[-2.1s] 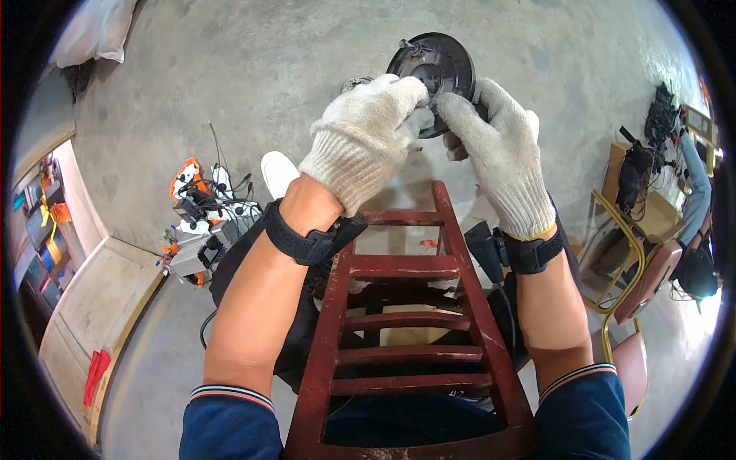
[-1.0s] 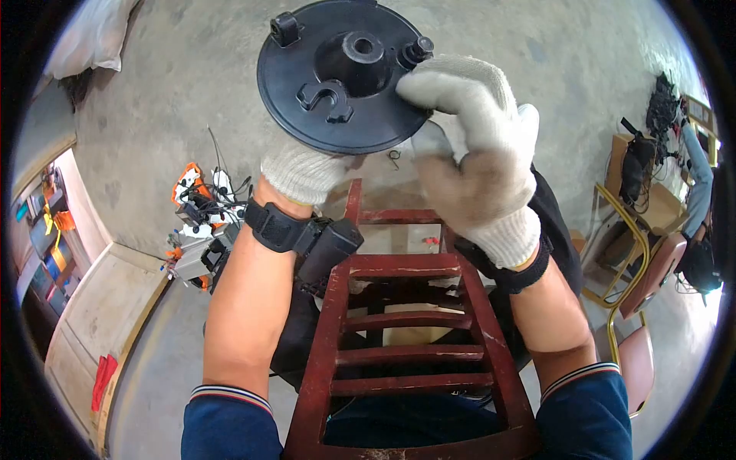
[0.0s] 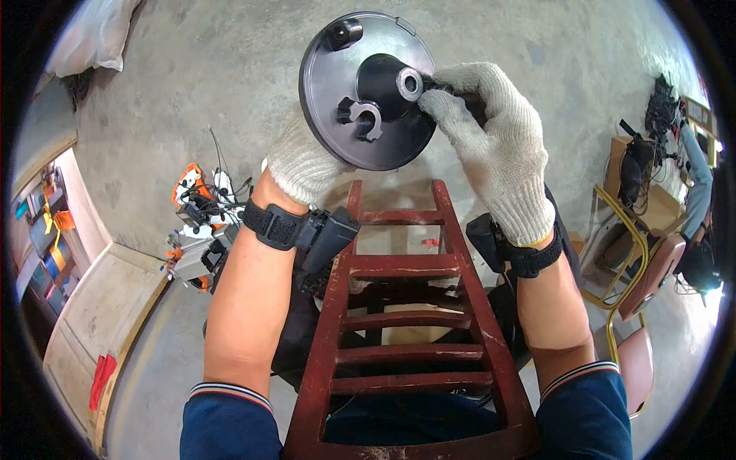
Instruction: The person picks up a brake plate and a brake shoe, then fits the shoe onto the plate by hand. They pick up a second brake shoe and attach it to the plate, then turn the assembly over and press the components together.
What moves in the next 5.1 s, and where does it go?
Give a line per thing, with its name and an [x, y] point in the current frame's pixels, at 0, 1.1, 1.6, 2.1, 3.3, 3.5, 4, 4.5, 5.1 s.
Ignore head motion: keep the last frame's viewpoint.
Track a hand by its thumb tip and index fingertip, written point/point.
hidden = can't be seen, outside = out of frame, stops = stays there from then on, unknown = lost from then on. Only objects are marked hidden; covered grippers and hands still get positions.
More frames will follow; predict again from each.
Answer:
round black brake plate: [368, 91] [378, 100] [387, 108] [396, 112] [427, 90] [430, 87] [433, 84] [436, 82] [436, 78]
left hand: [381, 135]/[381, 82] [386, 141]/[393, 91] [393, 146]/[402, 114] [400, 144]/[408, 108] [379, 85]/[375, 83] [381, 83]/[382, 85] [390, 99]/[384, 83] [400, 106]/[393, 91] [368, 60]/[350, 47]
right hand: [434, 100]/[441, 81] [439, 89]/[438, 75] [437, 97]/[434, 82] [444, 86]/[453, 60] [441, 89]/[427, 75] [447, 85]/[435, 75] [454, 81]/[441, 73] [456, 82]/[447, 69] [456, 83]/[449, 69]

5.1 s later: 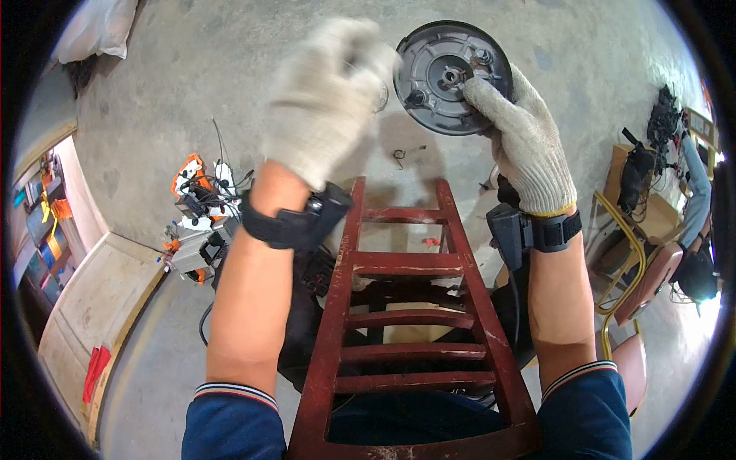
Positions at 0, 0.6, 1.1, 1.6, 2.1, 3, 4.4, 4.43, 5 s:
round black brake plate: [452, 77] [413, 71] [411, 67] [456, 129] stops
spring-linked pair of brake shoes: [379, 98] [379, 98] [379, 98] [379, 98] [379, 98] [379, 98] [362, 108] [357, 115] [344, 135]
left hand: [388, 54]/[369, 40] [369, 61]/[367, 55] [380, 59]/[383, 52] [334, 55]/[330, 48] [329, 63]/[330, 52] [345, 62]/[345, 58] [349, 143]/[353, 132] [346, 147]/[350, 137] [345, 174]/[360, 160]
right hand: [473, 83]/[464, 69] [474, 89]/[458, 79] [457, 89]/[445, 85] [471, 143]/[469, 141] [471, 145]/[469, 145] [458, 139]/[472, 133] [456, 153]/[462, 147] [455, 153]/[461, 146] [448, 150]/[456, 142]

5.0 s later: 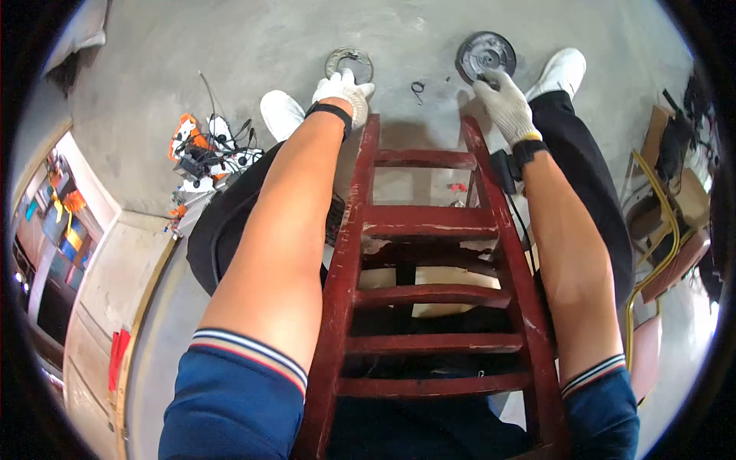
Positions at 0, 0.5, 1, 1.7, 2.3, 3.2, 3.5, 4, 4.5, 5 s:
round black brake plate: [485, 60] [486, 59] [485, 60] [485, 58] [475, 74] hidden hidden [473, 24] stops
spring-linked pair of brake shoes: [348, 68] [321, 94] [323, 92] hidden hidden hidden outside outside outside [503, 1]
left hand: [353, 111]/[371, 95] [347, 121]/[351, 105] [349, 118]/[349, 111] [428, 43]/[409, 25] [448, 70]/[446, 29] [526, 29]/outside [504, 43]/outside outside outside outside
right hand: [478, 82]/[485, 73] [481, 83]/[490, 77] [478, 83]/[489, 77] [493, 90]/[496, 81] [491, 70]/[491, 72] outside [540, 8]/outside [547, 1]/outside outside [526, 6]/outside

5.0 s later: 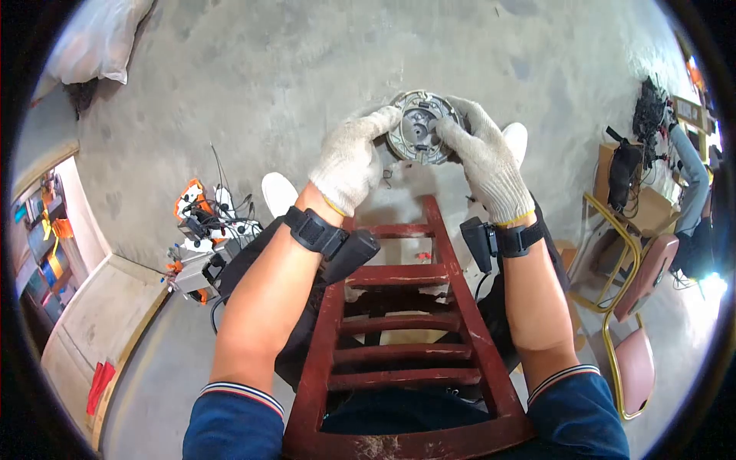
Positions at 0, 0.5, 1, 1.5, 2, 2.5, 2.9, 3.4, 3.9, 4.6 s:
spring-linked pair of brake shoes: [423, 127] [424, 132] [424, 131] [424, 133] [426, 130] [459, 147] [440, 145] [430, 149] [410, 155] [411, 150]
left hand: [395, 109]/[411, 108] [395, 112]/[410, 110] [396, 111]/[411, 107] [400, 109]/[412, 104] [400, 111]/[395, 107] [394, 109]/[380, 103] [387, 110]/[378, 103] [380, 134]/[368, 132] [402, 124]/[392, 122] [412, 122]/[414, 115]
right hand: [440, 123]/[442, 107] [440, 127]/[448, 112] [439, 127]/[447, 118] [437, 125]/[445, 122] [439, 127]/[445, 119] [466, 143]/[476, 139] [449, 144]/[450, 139] [442, 145]/[438, 140] [420, 159]/[424, 153] [416, 150]/[419, 147]

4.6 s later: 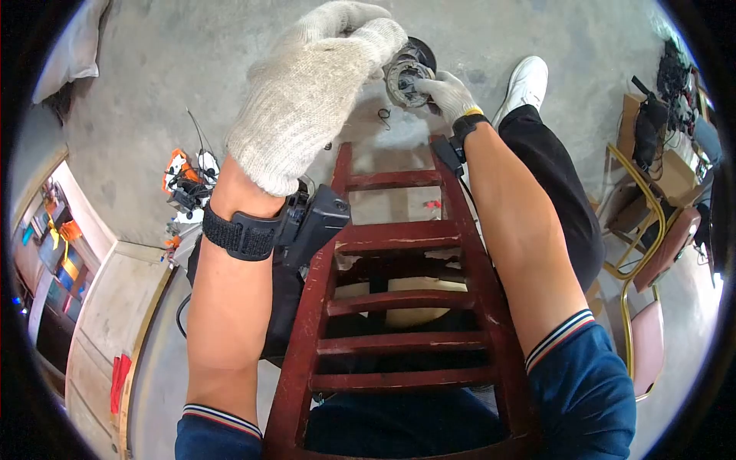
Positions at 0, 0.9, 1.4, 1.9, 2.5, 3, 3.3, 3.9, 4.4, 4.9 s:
round black brake plate: [414, 61] [387, 29] hidden hidden hidden hidden hidden hidden hidden hidden
spring-linked pair of brake shoes: [409, 84] [426, 53] [401, 79] [409, 11] [404, 1] [414, 13] [411, 8] [404, 4] [395, 13] [391, 1]
left hand: [390, 28]/[397, 25] [322, 30]/[312, 21] [295, 24]/outside [326, 27]/outside [370, 69]/[372, 26] outside outside outside [361, 57]/[378, 25] outside
right hand: [416, 83]/[419, 80] [438, 47]/[431, 46] [417, 60]/[406, 40] outside outside outside outside outside outside outside

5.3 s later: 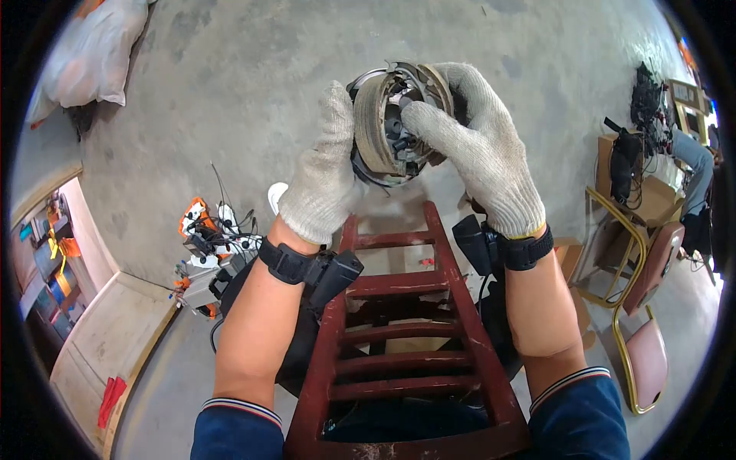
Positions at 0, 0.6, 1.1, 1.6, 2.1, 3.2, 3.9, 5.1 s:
round black brake plate: [391, 127] [391, 126] [387, 136] [386, 138] [384, 134] [373, 122] [372, 120] [370, 117]
spring-linked pair of brake shoes: [401, 120] [399, 120] [404, 125] [401, 123] [400, 123] [401, 134] [399, 132] [396, 128]
left hand: [324, 86]/[393, 87] [332, 88]/[392, 90] [321, 84]/[396, 94] [343, 94]/[381, 94] [368, 105]/[390, 98] [378, 131]/[384, 113] [385, 128]/[396, 132] [389, 129]/[389, 117]
right hand: [411, 112]/[423, 89] [413, 107]/[420, 91] [413, 116]/[425, 95] [406, 123]/[419, 87] [417, 126]/[424, 96] [405, 119]/[420, 107] [390, 127]/[412, 109] [411, 117]/[416, 110]

